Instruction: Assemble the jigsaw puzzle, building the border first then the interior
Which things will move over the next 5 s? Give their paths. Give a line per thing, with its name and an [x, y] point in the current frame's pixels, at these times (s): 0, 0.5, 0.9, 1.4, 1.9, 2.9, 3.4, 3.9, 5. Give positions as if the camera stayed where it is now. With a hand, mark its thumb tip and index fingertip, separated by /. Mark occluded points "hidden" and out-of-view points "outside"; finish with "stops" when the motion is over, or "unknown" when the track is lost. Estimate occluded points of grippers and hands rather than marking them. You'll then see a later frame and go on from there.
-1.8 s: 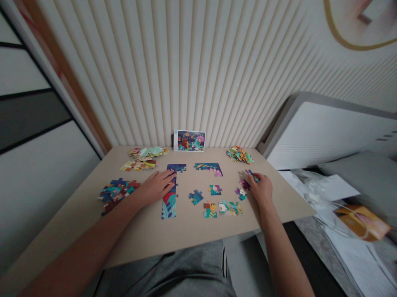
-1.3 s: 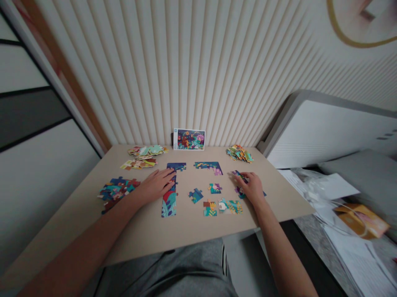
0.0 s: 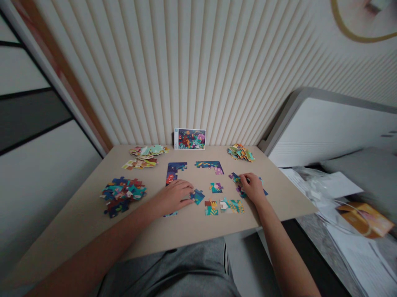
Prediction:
blue and teal puzzle piece: [198, 196] [197, 194] [195, 195] [193, 187] [193, 182] [192, 187] [192, 190] [193, 193] [196, 198]
navy puzzle piece with orange motif: hidden hidden hidden hidden hidden [260, 190] [260, 190] [259, 191] [193, 164]
left hand: [193, 202]/[195, 195] [193, 199]/[194, 192] [192, 196]/[191, 192] [189, 185]/[192, 180] [189, 183]/[191, 179] [187, 186]/[189, 183] [187, 187]/[190, 186] [188, 191]/[191, 189] [176, 177]/[179, 171]
right hand: [241, 176]/[239, 178] [242, 176]/[239, 178] [241, 176]/[239, 178] [241, 176]/[239, 179] [241, 176]/[240, 178] [274, 174]/[268, 173] [269, 173]/[264, 172] [262, 181]/[264, 182] [193, 161]/[195, 159]

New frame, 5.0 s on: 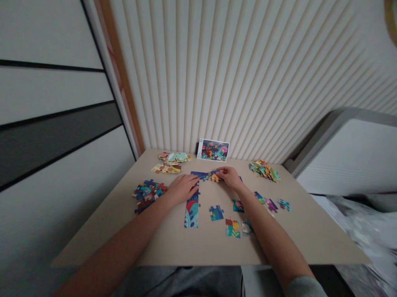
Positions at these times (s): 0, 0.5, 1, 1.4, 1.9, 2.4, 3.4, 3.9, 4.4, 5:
navy and pink puzzle corner section: [237, 181] [237, 181] [237, 181] [227, 179] [232, 179] [232, 179] [231, 178] stops
left hand: [198, 187]/[201, 181] [198, 187]/[200, 182] [198, 187]/[200, 181] [200, 187]/[204, 180] [208, 188]/[211, 178] [205, 188]/[209, 179] [209, 188]/[212, 179] stops
right hand: [215, 173]/[216, 171] [213, 175]/[214, 174] [213, 174]/[217, 170] [220, 181]/[218, 176] stops

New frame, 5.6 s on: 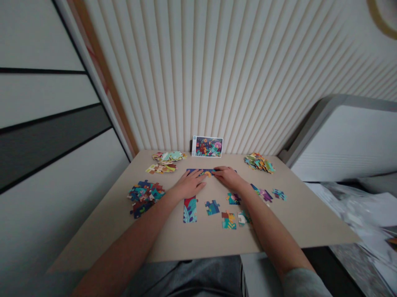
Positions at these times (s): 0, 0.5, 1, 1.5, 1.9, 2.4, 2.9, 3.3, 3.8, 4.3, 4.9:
right hand: [216, 176]/[210, 173] [214, 177]/[210, 174] [215, 176]/[212, 173] [215, 176]/[211, 174] [216, 175]/[212, 173] [216, 176]/[212, 174] [215, 175]/[211, 174] [217, 176]/[212, 173] [218, 175]/[215, 169] [210, 219]/[216, 207] [206, 210]/[206, 199]

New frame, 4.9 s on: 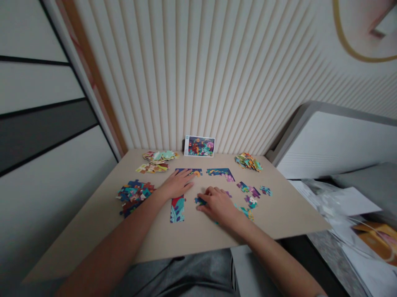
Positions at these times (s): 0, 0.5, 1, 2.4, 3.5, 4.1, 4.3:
blue and teal puzzle piece: [201, 200] [204, 192] [203, 173] stops
right hand: [199, 208]/[198, 197] [204, 201]/[204, 187] [207, 177]/[202, 172] [211, 174]/[207, 171] [211, 176]/[206, 171] [235, 164]/[232, 160] [250, 173]/[246, 169]

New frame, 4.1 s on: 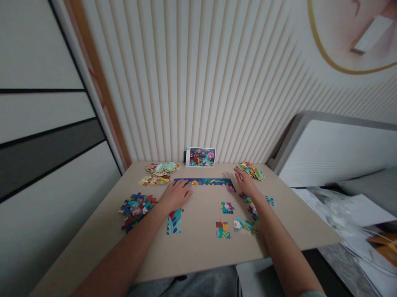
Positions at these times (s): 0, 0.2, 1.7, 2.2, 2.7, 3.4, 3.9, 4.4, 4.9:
left hand: [191, 191]/[192, 185] [191, 191]/[193, 185] [167, 238]/[173, 224] stops
right hand: [236, 173]/[232, 169] [251, 183]/[247, 178] [263, 221]/[259, 215] [263, 221]/[259, 216] [264, 221]/[261, 219] [265, 221]/[262, 216] [265, 221]/[262, 218] [261, 225]/[258, 220] [224, 245]/[217, 235]

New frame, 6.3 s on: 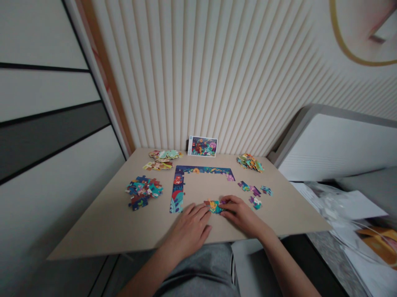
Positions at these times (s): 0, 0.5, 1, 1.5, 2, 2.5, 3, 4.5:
brown, yellow and teal puzzle piece: [210, 206] [210, 205] [210, 206] [211, 207] [211, 207] [204, 203] [199, 199] [196, 200]
teal puzzle piece with pink flower: [220, 207] [218, 205] [220, 208] [220, 208] [220, 208] [214, 204] [208, 200] [208, 200]
purple puzzle piece with white flower: [256, 201] [256, 201] [256, 201] [256, 201] [256, 201] [256, 202] [258, 204] [226, 207]
left hand: [210, 228]/[216, 214] [210, 224]/[215, 211] [210, 222]/[215, 211] [210, 223]/[216, 211] [209, 223]/[216, 213] [207, 219]/[210, 209] [201, 213]/[204, 202] [221, 229]/[228, 215]
right hand: [223, 213]/[217, 207] [220, 212]/[216, 209] [227, 213]/[221, 204] [237, 215]/[231, 204] [234, 213]/[228, 201] [251, 206]/[245, 198] [258, 209]/[258, 200] [238, 216]/[231, 210]

